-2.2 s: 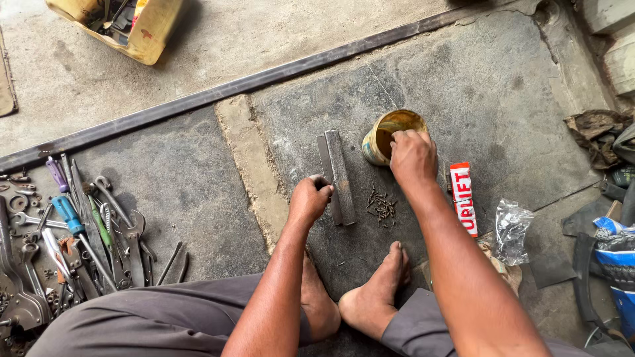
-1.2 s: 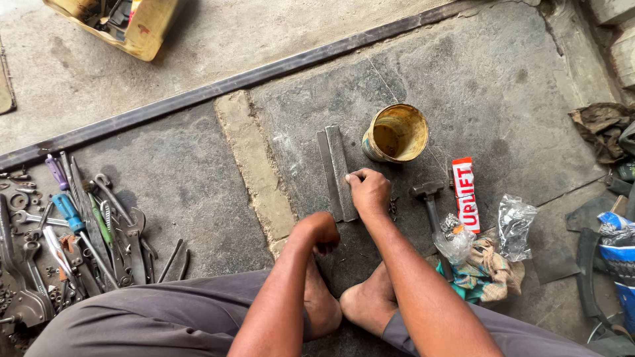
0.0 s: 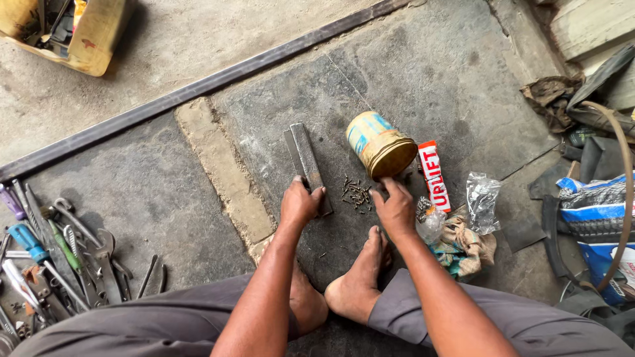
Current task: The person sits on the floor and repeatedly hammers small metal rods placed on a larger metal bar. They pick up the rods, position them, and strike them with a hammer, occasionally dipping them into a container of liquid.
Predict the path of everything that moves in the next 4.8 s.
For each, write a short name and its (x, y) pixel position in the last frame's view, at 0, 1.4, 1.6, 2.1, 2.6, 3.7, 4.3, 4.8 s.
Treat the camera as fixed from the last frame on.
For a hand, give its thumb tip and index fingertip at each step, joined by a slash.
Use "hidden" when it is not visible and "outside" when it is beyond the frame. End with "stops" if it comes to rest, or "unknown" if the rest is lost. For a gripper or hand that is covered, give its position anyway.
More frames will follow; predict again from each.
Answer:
small steel hammer: (389, 190) (389, 190) (389, 190) (389, 190) (389, 190) (389, 190) (424, 204) (398, 211)
round yellow-stained plastic tub: (381, 145) (359, 135) stops
small dark metal tool with thin pin: (305, 182) (304, 182) (302, 182) hidden hidden (322, 190) (311, 189) (309, 192)
left hand: (325, 191)/(304, 187) (318, 180)/(309, 188) (316, 182)/(309, 188) (321, 182)/(322, 179) (329, 199)/(327, 193) (332, 193)/(329, 185) (313, 191)/(315, 191) (312, 196)/(311, 199)
right hand: (375, 190)/(385, 180) (379, 193)/(381, 189) (381, 191)/(384, 185) (357, 193)/(364, 178) (354, 197)/(358, 184) (359, 194)/(363, 190) (400, 200)/(416, 192) (390, 203)/(396, 201)

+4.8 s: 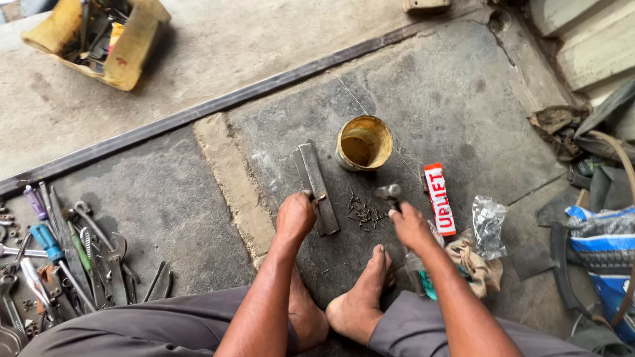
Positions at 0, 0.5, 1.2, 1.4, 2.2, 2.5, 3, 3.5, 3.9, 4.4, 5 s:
small steel hammer: (399, 210) (350, 221) (445, 239) (394, 222) (336, 206) (341, 203) (361, 189) (345, 203) (335, 209) (336, 203) (382, 236)
right hand: (393, 211)/(399, 210) (346, 234)/(358, 219) (433, 236)/(444, 237) (384, 224)/(393, 220) (336, 218)/(347, 202) (337, 220)/(347, 206) (349, 210)/(361, 195) (343, 221)/(354, 207) (338, 221)/(348, 207) (336, 215)/(345, 199) (369, 234)/(375, 238)

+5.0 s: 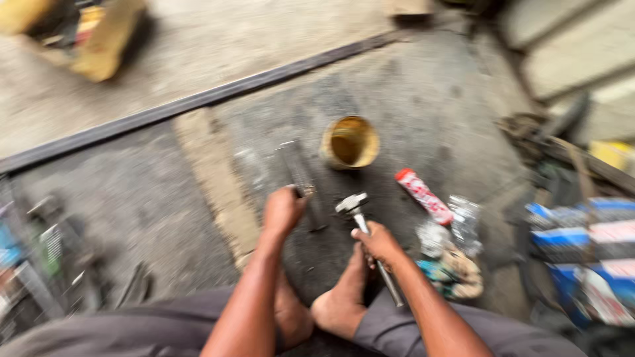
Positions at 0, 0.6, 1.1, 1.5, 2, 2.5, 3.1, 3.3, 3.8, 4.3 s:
small steel hammer: (367, 236) (395, 254) stops
small dark metal tool with thin pin: (298, 192) (289, 207) stops
small black block: hidden hidden hidden (419, 157) (419, 134) (320, 181) (321, 181) (352, 156) (322, 179) (339, 177)
left hand: (307, 198)/(301, 199) (293, 219)/(284, 214) (292, 218)/(286, 212) (292, 216)/(287, 213) (292, 213)/(287, 208) (288, 212)/(288, 209) (286, 212)/(285, 207) (287, 213)/(285, 209) (287, 211)/(286, 208) (284, 212)/(286, 214)
right hand: (355, 233)/(361, 237) (412, 228)/(419, 237) (416, 202)/(422, 202) (416, 159)/(418, 157) (410, 134)/(414, 134) (316, 178)/(319, 169) (313, 178)/(316, 175) (345, 151)/(347, 150) (318, 174)/(321, 170) (332, 170)/(333, 174)

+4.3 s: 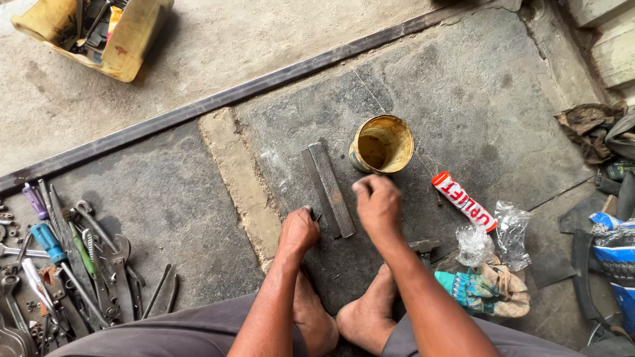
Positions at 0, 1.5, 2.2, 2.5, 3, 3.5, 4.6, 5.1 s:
small dark metal tool with thin pin: (314, 214) (276, 200) (277, 199) (279, 200) (275, 198) (276, 196) (238, 181) (237, 176)
small black block: (366, 188) (356, 167) (347, 168) (338, 158) (323, 142) (358, 140) (363, 68) (365, 54)
left hand: (308, 220)/(311, 221) (281, 202)/(276, 203) (282, 203)/(277, 204) (285, 203)/(279, 206) (280, 200)/(276, 201) (281, 199)/(276, 201) (244, 182)/(236, 179) (243, 181)/(235, 176)
right hand: (358, 181)/(360, 185) (352, 169)/(355, 164) (344, 172)/(355, 170) (396, 124)/(413, 129) (321, 146)/(323, 140) (355, 136)/(362, 135) (365, 71)/(360, 60) (365, 59)/(362, 59)

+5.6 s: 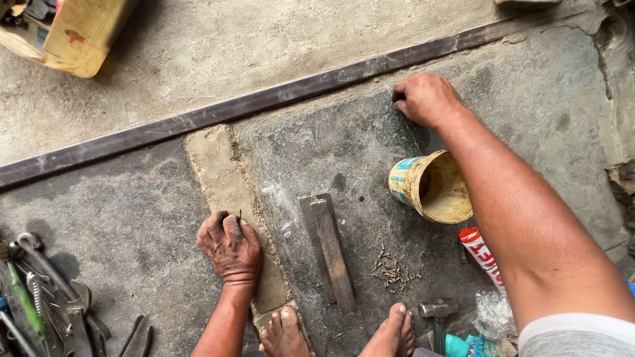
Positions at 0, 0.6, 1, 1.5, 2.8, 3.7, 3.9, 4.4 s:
small black block: (398, 96) (467, 118) hidden hidden (385, 167) hidden hidden (418, 217)
left hand: (244, 224)/(235, 219) (244, 222)/(235, 219) (248, 220)/(238, 216) (247, 219)/(236, 212) (250, 219)/(239, 214) (249, 222)/(240, 210) (245, 222)/(237, 211) (295, 256)/(291, 246)
right hand: (397, 108)/(396, 101) (457, 128)/(468, 120) (360, 174)/(364, 159) (388, 124)/(389, 132) (378, 168)/(383, 162) unknown

